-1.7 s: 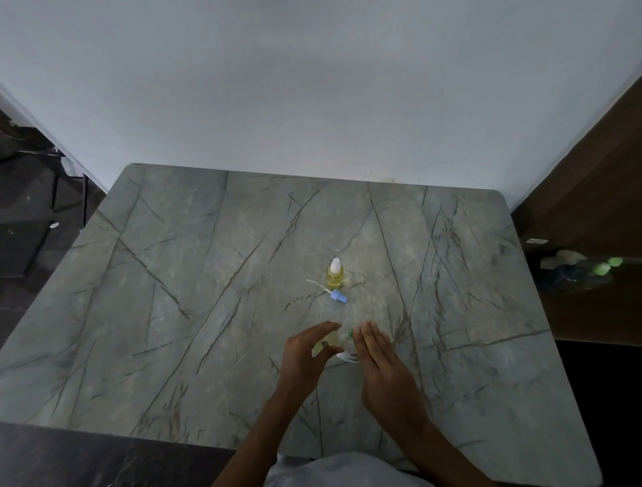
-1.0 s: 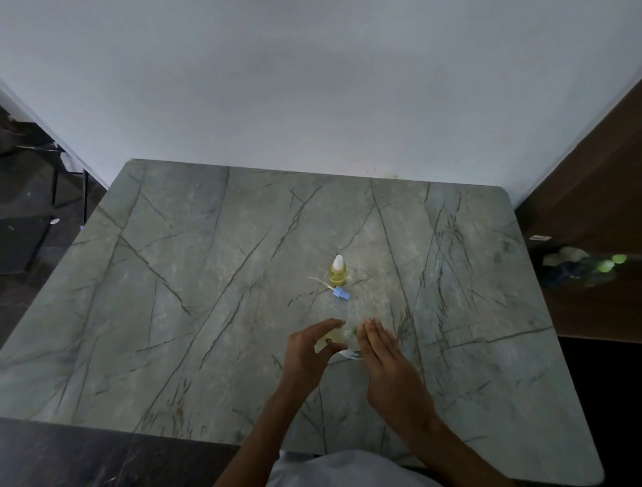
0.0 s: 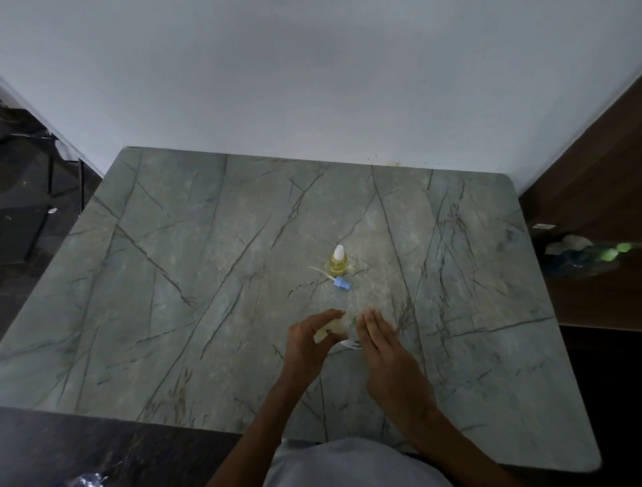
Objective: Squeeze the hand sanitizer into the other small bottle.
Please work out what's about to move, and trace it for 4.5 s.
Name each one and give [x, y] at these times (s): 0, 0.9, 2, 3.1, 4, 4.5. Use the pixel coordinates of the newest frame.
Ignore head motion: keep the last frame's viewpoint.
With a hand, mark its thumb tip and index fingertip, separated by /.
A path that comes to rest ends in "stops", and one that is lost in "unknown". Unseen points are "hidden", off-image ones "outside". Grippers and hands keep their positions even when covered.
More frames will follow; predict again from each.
right hand: [380, 364]/[365, 323] [383, 355]/[363, 322] [378, 359]/[365, 319] [377, 349]/[368, 318] [377, 345]/[368, 317] [384, 336]/[367, 319]

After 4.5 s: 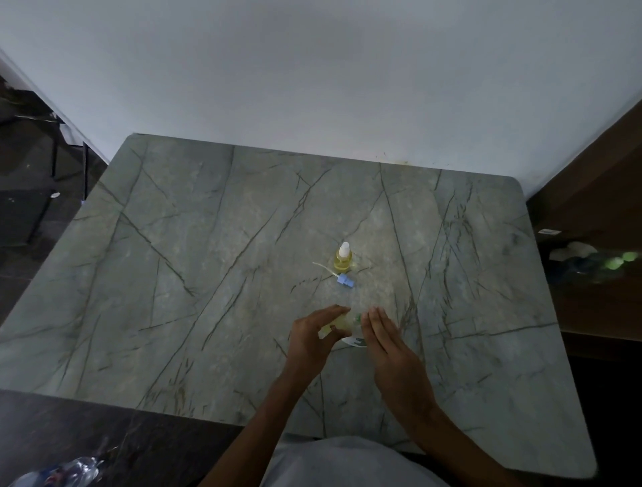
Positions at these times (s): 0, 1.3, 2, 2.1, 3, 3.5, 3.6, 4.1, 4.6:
right hand: [389, 335]/[371, 317] [381, 344]/[372, 314] [372, 351]/[370, 316] [362, 350]/[370, 317] [364, 350]/[371, 315] [380, 351]/[371, 315] stops

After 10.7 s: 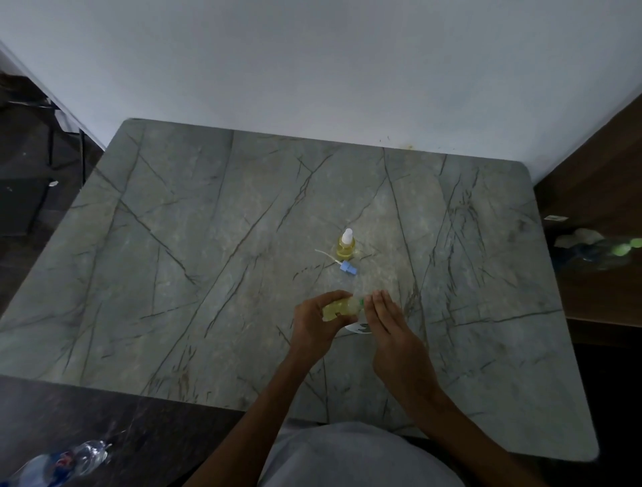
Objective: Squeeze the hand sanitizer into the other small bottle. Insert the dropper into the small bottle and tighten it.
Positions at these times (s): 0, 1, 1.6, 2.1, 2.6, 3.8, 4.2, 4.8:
right hand: [390, 333]/[372, 300] [389, 343]/[374, 302] [392, 327]/[374, 298] [388, 329]/[377, 296] [390, 338]/[373, 299] [382, 337]/[377, 298] [378, 324]/[384, 287] [371, 326]/[385, 290]

